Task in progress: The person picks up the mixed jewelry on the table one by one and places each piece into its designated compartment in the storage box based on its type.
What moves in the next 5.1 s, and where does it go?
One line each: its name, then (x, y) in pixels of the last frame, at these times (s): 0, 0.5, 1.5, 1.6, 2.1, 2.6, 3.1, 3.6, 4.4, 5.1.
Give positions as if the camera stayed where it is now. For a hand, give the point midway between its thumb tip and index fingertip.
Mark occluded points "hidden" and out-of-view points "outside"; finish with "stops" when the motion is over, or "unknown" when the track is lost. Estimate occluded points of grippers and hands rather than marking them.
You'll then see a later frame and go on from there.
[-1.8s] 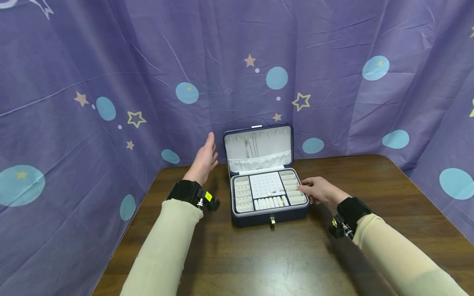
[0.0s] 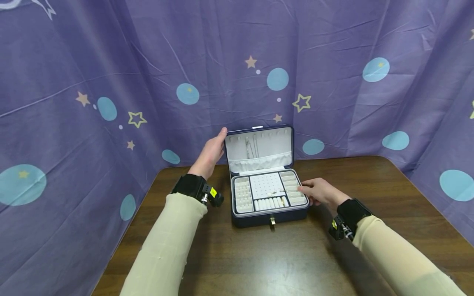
navy blue jewelry box: (264, 178) (264, 178) (265, 178) (265, 178) (265, 179) (266, 180) (266, 181) (267, 182) (268, 187) (268, 192)
left hand: (220, 130) (221, 132) (220, 138) (220, 138) (219, 140) (220, 145) (220, 151) (219, 157) (220, 170) (222, 184)

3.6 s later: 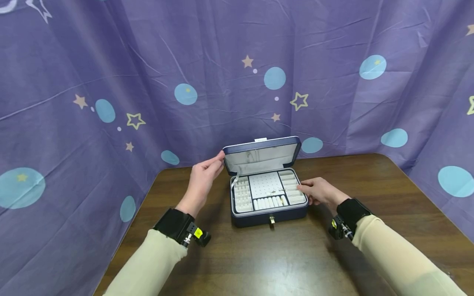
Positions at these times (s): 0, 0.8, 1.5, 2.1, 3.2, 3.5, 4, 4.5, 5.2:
navy blue jewelry box: (266, 182) (267, 186) (267, 191) (268, 192) (268, 193) (268, 193) (268, 193) (268, 193) hidden
left hand: (217, 157) (219, 170) (220, 184) (223, 195) (225, 212) (224, 213) (224, 216) (225, 220) unknown
right hand: (292, 186) (292, 186) (292, 186) (292, 186) (299, 194) (298, 192) (301, 184) (298, 187) unknown

